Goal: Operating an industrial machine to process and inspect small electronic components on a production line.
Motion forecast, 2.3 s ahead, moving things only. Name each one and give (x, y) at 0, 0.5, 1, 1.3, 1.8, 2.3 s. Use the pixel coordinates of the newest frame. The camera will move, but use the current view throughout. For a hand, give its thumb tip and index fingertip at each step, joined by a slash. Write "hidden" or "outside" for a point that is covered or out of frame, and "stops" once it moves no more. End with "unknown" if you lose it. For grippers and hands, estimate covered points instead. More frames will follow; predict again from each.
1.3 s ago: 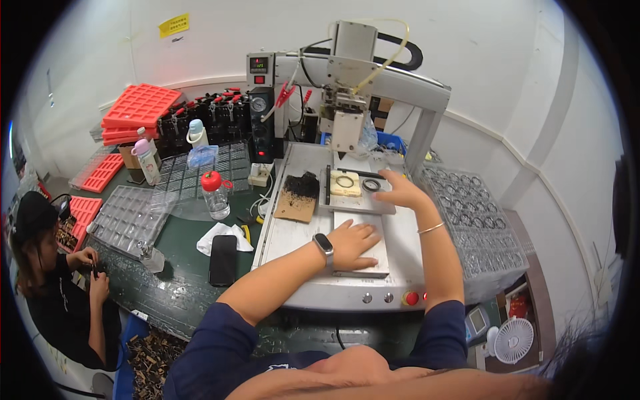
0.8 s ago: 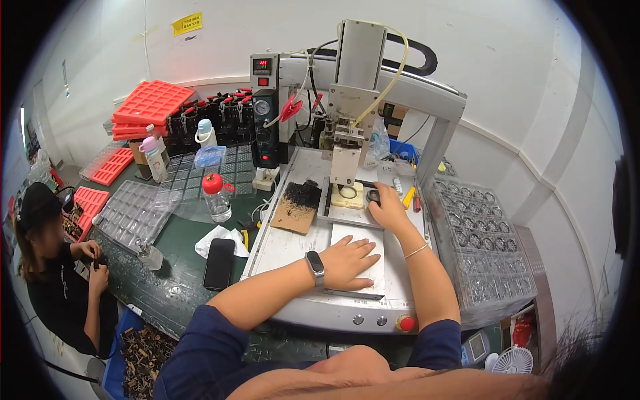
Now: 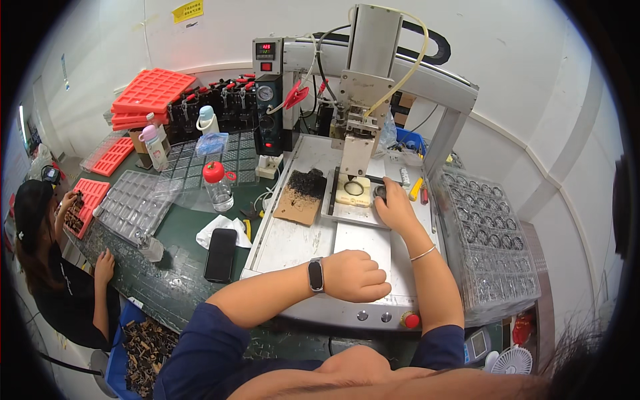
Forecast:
black plastic ring: (380, 192) (380, 190) (392, 179) (391, 175) (393, 172) (397, 175)
left hand: (375, 288)/(378, 285) (383, 314)/(396, 303) (310, 364)/(323, 368) (303, 372)/(319, 363) (301, 380)/(312, 376) (363, 257)/(363, 249)
right hand: (379, 199)/(386, 180) (379, 195)/(390, 172) (385, 179)/(403, 170) (384, 174)/(399, 167) (385, 173)/(401, 165) (387, 178)/(409, 164)

